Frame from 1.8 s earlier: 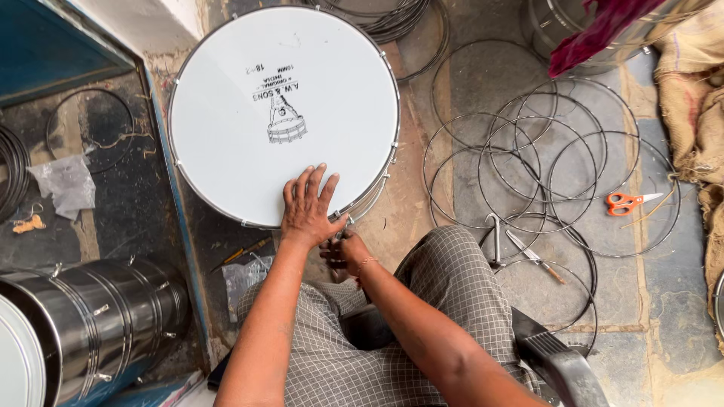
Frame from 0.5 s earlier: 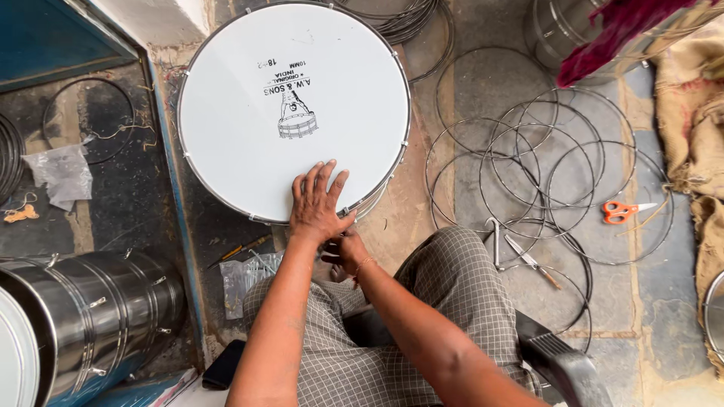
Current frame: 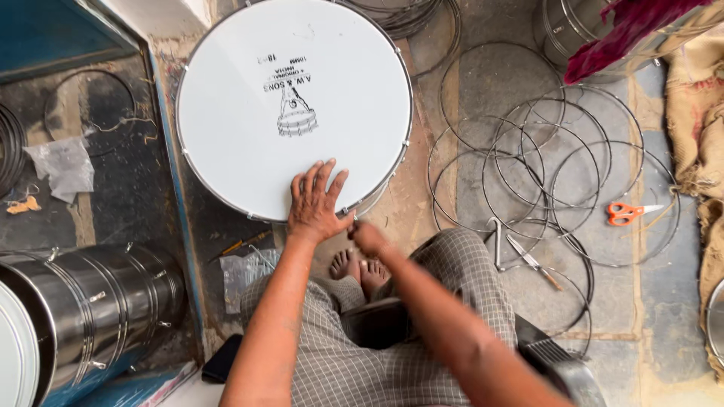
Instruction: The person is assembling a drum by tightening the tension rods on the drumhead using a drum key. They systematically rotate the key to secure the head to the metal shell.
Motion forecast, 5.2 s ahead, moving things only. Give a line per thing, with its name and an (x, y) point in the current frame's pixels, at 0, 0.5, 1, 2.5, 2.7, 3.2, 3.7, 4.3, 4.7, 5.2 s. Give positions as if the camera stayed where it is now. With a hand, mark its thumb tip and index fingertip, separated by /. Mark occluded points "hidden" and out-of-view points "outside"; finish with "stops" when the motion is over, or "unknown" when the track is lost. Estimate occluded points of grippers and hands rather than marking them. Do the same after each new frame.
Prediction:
small metal drum key wrench: (353, 230) (361, 227) (340, 244) (346, 241) (336, 241) (344, 233) (363, 224) (330, 250) (345, 233) (361, 224)
right hand: (348, 228)/(348, 233) (357, 232)/(359, 239) (337, 242)/(332, 241) (343, 250)/(343, 244) (339, 232)/(333, 231) (328, 240)/(344, 226) (370, 238)/(376, 239) (336, 220)/(326, 222) (332, 234)/(338, 223) (362, 244)/(363, 234)

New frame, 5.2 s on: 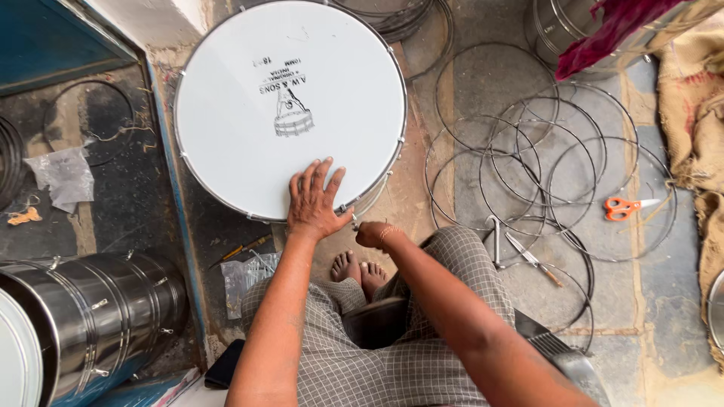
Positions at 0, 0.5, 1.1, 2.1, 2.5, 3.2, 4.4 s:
small metal drum key wrench: (356, 226) (328, 256) (351, 232) (323, 253) (330, 245) (354, 231) (352, 223)
right hand: (358, 246)/(359, 237) (331, 229)/(323, 230) (348, 252)/(349, 241) (331, 226)/(324, 225) (324, 234)/(328, 228) (348, 246)/(355, 252) (362, 240)/(359, 236)

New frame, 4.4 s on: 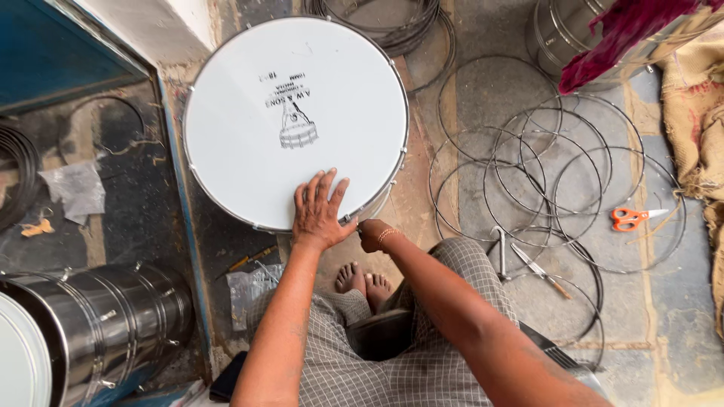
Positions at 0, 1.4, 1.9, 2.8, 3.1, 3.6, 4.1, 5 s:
small metal drum key wrench: (359, 227) hidden (347, 251) hidden hidden (369, 232) (351, 248) (348, 243)
right hand: (369, 244)/(365, 241) (330, 236)/(329, 233) (345, 249)/(344, 244) (334, 255)/(349, 234) (373, 246)/(371, 241) (377, 241)/(385, 247) (347, 253)/(345, 255) (338, 251)/(343, 241)

